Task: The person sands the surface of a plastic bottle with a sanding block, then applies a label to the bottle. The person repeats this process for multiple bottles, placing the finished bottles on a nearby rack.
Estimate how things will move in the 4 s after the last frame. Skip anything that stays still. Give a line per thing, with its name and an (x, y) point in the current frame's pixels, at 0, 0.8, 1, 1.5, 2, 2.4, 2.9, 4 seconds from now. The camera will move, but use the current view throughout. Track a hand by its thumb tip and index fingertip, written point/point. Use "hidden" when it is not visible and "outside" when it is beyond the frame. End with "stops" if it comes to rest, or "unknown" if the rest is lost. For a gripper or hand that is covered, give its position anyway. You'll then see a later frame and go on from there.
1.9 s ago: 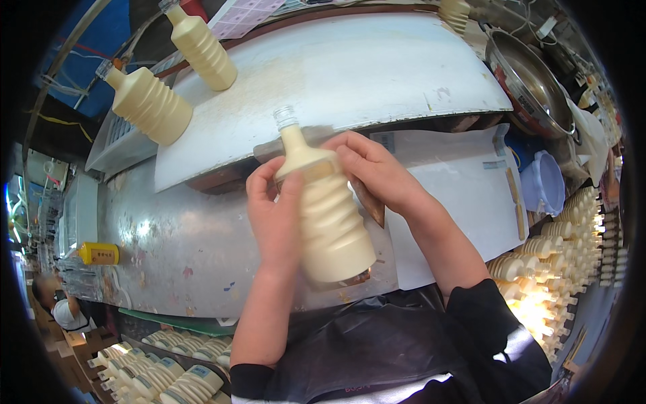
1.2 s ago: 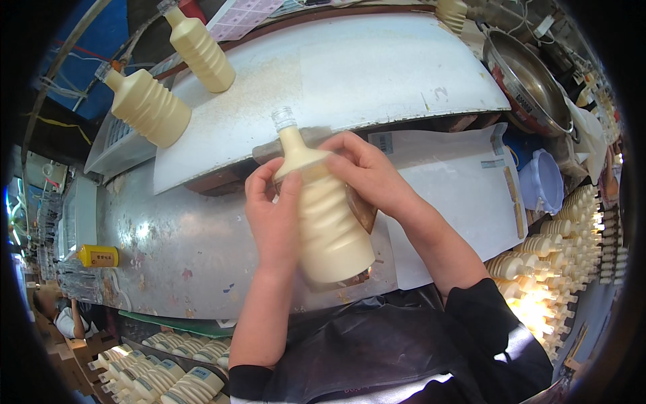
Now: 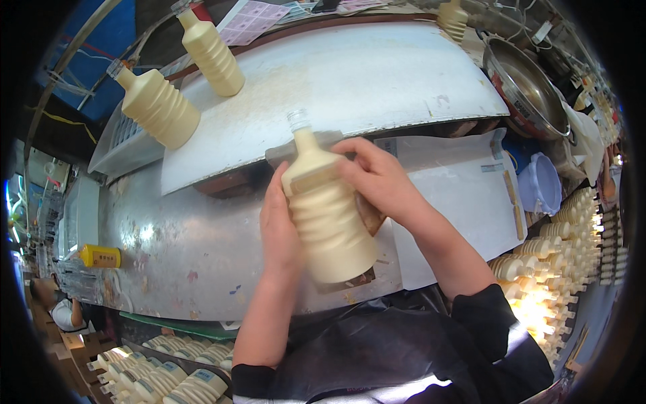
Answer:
flat brown sanding pad: (370, 216) (356, 218) (357, 219) (360, 214) (358, 219) (360, 217) (365, 216) (368, 217)
left hand: (272, 184)/(288, 165) (290, 175)/(293, 169) (284, 175)/(291, 169) (274, 178)/(287, 170) (295, 177)/(297, 169) (280, 180)/(291, 169) (295, 178)/(295, 169) (289, 179)/(294, 171)
right hand: (342, 163)/(340, 155) (319, 171)/(339, 158) (319, 171)/(339, 159) (314, 166)/(342, 155) (310, 174)/(343, 153) (315, 166)/(341, 156) (325, 165)/(342, 158) (324, 166)/(343, 158)

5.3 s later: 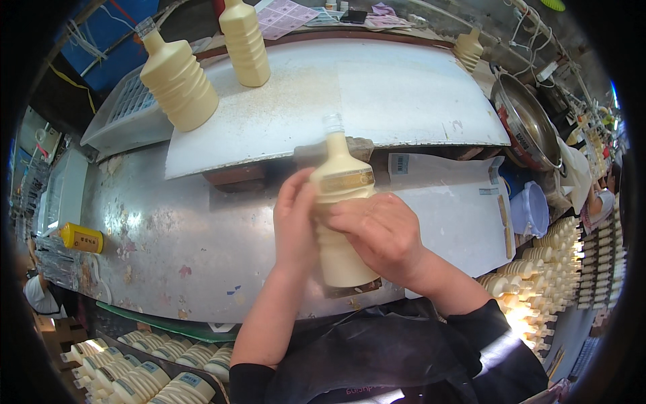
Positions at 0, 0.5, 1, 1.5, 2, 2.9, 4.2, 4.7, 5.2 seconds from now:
cream ribbed bottle with gold band: (341, 214) (344, 215) (347, 218) (349, 221) (346, 219) (347, 219) (346, 214) (342, 216) (374, 268)
flat brown sanding pad: hidden hidden hidden (362, 171) (354, 150) (385, 216) (374, 142) (339, 137) (310, 141)
left hand: (307, 183)/(313, 170) (288, 189)/(307, 176) unknown
right hand: (355, 216)/(347, 212) (332, 229)/(324, 211) (316, 235)/(305, 222) (364, 174)/(368, 150) (362, 146)/(372, 134) (355, 171)/(351, 166) (377, 145)/(387, 119) (349, 145)/(353, 114) (326, 157)/(327, 124)

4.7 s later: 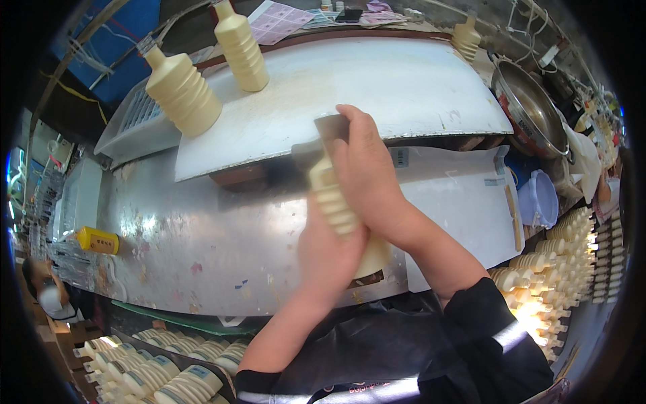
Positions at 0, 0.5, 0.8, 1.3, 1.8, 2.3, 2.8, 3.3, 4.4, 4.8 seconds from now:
cream ribbed bottle with gold band: (339, 210) (371, 261) (352, 212) (345, 210) (352, 227) (356, 205) (348, 211) (356, 193) (343, 211) (345, 211)
flat brown sanding pad: (331, 133) (304, 138) (353, 139) (372, 135) (316, 136) (351, 134) (379, 130) hidden (459, 203) (477, 195)
left hand: (370, 219)/(316, 188) (372, 222)/(327, 186) (338, 186)/(309, 173) (300, 176)/(319, 178) (313, 174)/(330, 172) (335, 164)/(334, 166) (307, 176)/(329, 173) (336, 214)/(309, 186) (332, 228)/(290, 180) (334, 225)/(295, 179)
right hand: (340, 140)/(343, 110) (320, 153)/(320, 122) (359, 140)/(363, 110) (377, 138)/(385, 112) (322, 148)/(320, 122) (358, 140)/(361, 112) (378, 134)/(380, 111) (289, 154)/(288, 138) (473, 185)/(472, 179) (487, 181)/(487, 176)

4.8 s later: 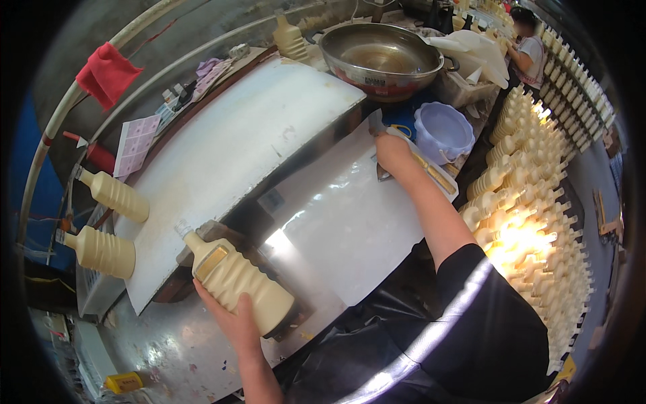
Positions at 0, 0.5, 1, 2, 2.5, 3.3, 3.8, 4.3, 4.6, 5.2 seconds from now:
flat brown sanding pad: (382, 172) (374, 289) (366, 302) (341, 336) (334, 326) (323, 292) (323, 307) stops
translucent label with gold emblem: hidden (360, 215) (369, 239) (287, 317) (267, 319) (268, 302) stops
left hand: (241, 297)/(198, 278) (240, 295)/(195, 277) (245, 314)/(217, 301) (271, 324)/(266, 315) (259, 329)/(247, 322) (252, 313)/(237, 305) (254, 314)/(234, 304) (254, 315)/(234, 304) (254, 314)/(234, 304) (248, 321)/(236, 305)
right hand: (382, 153)/(380, 148) (374, 251)/(369, 226) (389, 279)/(378, 262) (296, 321)/(285, 308) (287, 311)/(291, 311) (280, 284)/(287, 279) (279, 294)/(274, 278) (280, 294)/(275, 278) (280, 294)/(275, 278) (284, 289)/(274, 276)

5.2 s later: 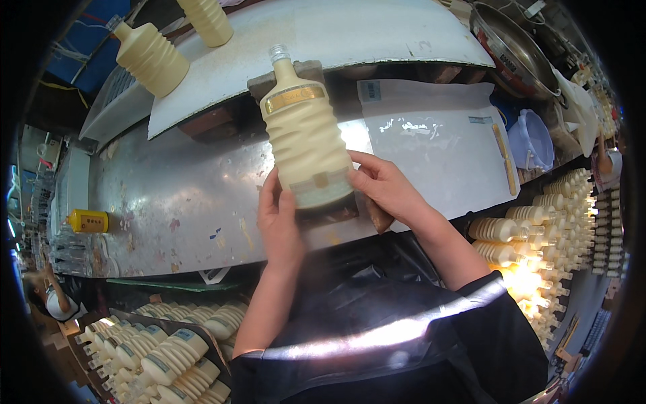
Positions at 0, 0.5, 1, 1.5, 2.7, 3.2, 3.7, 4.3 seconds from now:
flat brown sanding pad: (378, 214) (378, 214) (383, 211) (381, 230) (373, 216) (375, 204) (327, 181) (367, 178)
translucent label with gold emblem: (319, 182) (319, 182) (323, 180) (306, 185) (317, 183) (320, 180) (305, 184) (322, 180)
left hand: (287, 189)/(279, 167) (286, 188)/(279, 167) (318, 204)/(280, 173) (301, 202)/(270, 175) (292, 191)/(278, 171) (296, 188)/(279, 171) (291, 191)/(279, 167) (289, 186)/(278, 165)
right hand: (348, 173)/(339, 158) (351, 172)/(338, 157) (364, 178)/(344, 166) (357, 187)/(332, 166) (345, 175)/(335, 165) (360, 161)/(348, 156) (335, 208)/(322, 198) (370, 175)/(372, 154)

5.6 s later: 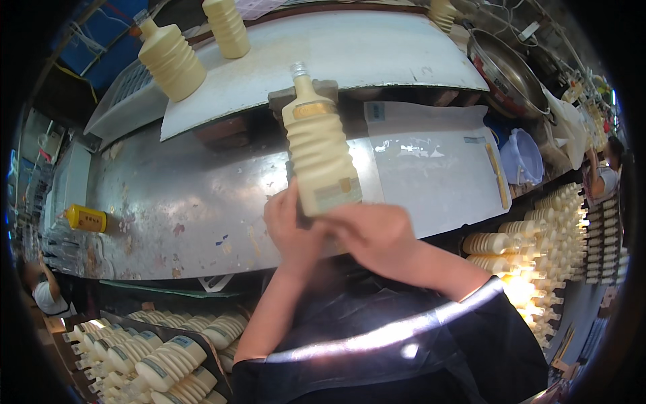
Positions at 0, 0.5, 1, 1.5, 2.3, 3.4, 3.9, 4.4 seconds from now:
flat brown sanding pad: hidden (347, 201) (334, 210) (377, 185) (336, 212) (369, 199) (352, 183) (351, 125)
translucent label with gold emblem: (335, 190) (319, 194) (324, 192) (329, 191) hidden (333, 193) (334, 194) (339, 194)
left hand: (328, 210)/(298, 179) (298, 192)/(288, 178) (309, 202)/(284, 174) (325, 209)/(285, 174) (294, 188)/(286, 169) (332, 214)/(300, 175) (330, 211)/(300, 176) (323, 208)/(302, 177)
right hand: (339, 226)/(335, 215) (359, 192)/(364, 177) (344, 202)/(345, 185) (380, 179)/(381, 169) (347, 202)/(347, 187) (374, 189)/(375, 173) (359, 183)/(349, 167) (352, 127)/(345, 114)

